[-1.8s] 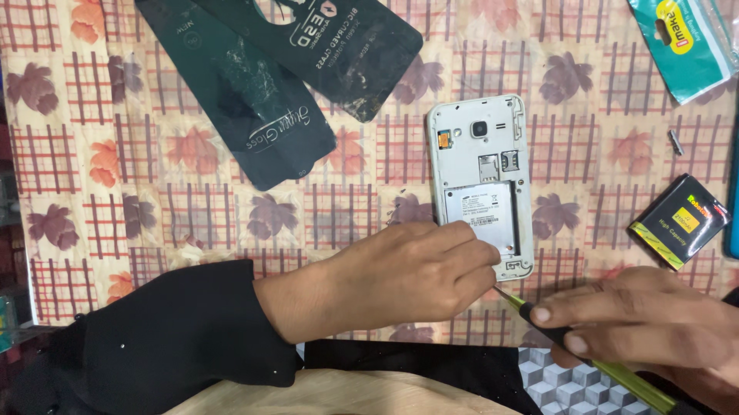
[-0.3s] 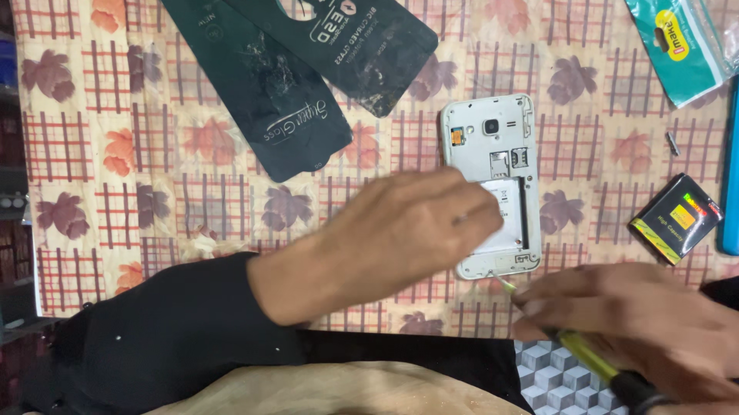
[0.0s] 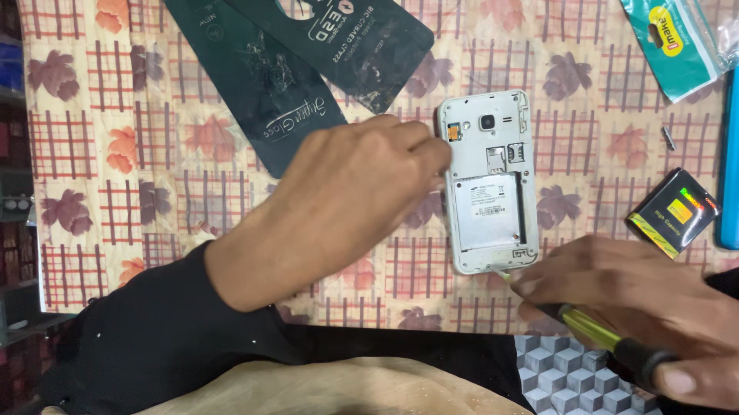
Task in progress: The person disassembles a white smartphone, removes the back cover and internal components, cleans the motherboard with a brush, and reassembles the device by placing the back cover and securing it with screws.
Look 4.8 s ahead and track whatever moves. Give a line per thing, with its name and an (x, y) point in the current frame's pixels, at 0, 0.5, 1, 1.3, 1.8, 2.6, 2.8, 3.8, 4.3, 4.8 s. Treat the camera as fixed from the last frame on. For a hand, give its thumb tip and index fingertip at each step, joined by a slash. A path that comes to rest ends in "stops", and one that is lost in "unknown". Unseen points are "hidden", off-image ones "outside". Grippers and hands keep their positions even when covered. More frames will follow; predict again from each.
green and black screwdriver: (576, 319) (581, 303) (575, 309) (570, 298) (562, 320) (574, 315) (566, 310) (650, 321) (636, 321) (627, 311)
left hand: (415, 181)/(426, 162) (376, 180)/(393, 171) (378, 182)/(385, 185) (387, 183)/(403, 179) (381, 190)/(390, 192) (373, 180)/(386, 188) (375, 180)/(388, 185) (503, 283)/(517, 248) (501, 289)/(520, 256) (502, 259)/(510, 215)
right hand: (634, 357)/(523, 291) (658, 343)/(555, 299) (628, 338)/(540, 282) (626, 330)/(542, 268) (628, 367)/(526, 297) (643, 352)/(531, 288) (648, 353)/(535, 294) (585, 320)/(597, 299) (582, 326)/(577, 307) (626, 320)/(577, 291)

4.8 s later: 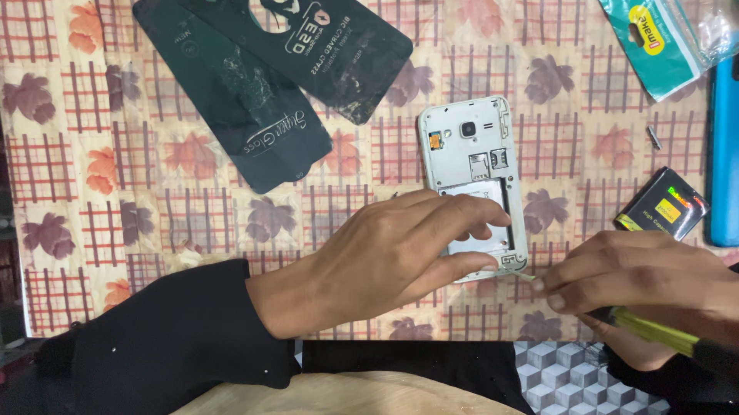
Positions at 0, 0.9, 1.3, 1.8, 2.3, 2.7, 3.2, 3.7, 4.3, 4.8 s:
green and black screwdriver: (618, 317) (591, 335) (581, 326) (584, 328) (579, 338) (571, 329) (575, 328) (568, 321) (610, 335) (643, 356)
left hand: (489, 271)/(495, 225) (478, 240)/(480, 199) (403, 211)/(416, 180) (360, 210)/(391, 205) (377, 207)/(386, 208) (434, 228)/(447, 212) (433, 229)/(448, 217) (449, 231)/(454, 220) (467, 268)/(478, 244) (484, 280)/(493, 256)
right hand: (617, 326)/(567, 298) (557, 355)/(524, 309) (601, 361)/(532, 306) (581, 353)/(527, 303) (581, 341)/(538, 301) (605, 356)/(532, 302) (638, 376)/(530, 296) (645, 364)/(541, 296) (604, 379)/(538, 321) (646, 352)/(631, 331)

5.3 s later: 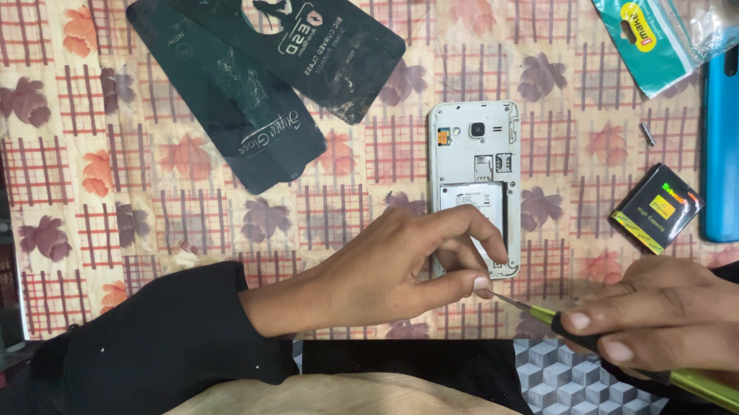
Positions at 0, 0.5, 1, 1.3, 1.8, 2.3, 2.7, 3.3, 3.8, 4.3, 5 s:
green and black screwdriver: (647, 365) (634, 363) (639, 332) (616, 301) (605, 303) (595, 323) (596, 308) (592, 301) (585, 314) (580, 296) (585, 300)
left hand: (479, 284)/(489, 259) (480, 288)/(488, 265) (469, 248)/(472, 232) (460, 244)/(469, 227) (455, 247)/(469, 231) (418, 218)/(418, 202) (354, 206)/(378, 210) (359, 205)/(389, 198) (446, 258)/(455, 232) (446, 260)/(455, 238) (453, 266)/(464, 243)
right hand: (625, 356)/(630, 350) (621, 358)/(618, 344) (576, 321)/(578, 316) (575, 307)/(576, 279) (635, 330)/(557, 286) (649, 366)/(539, 286) (645, 336)/(571, 290) (622, 342)/(554, 284) (668, 346)/(557, 285) (653, 338)/(547, 290) (637, 321)/(546, 268)

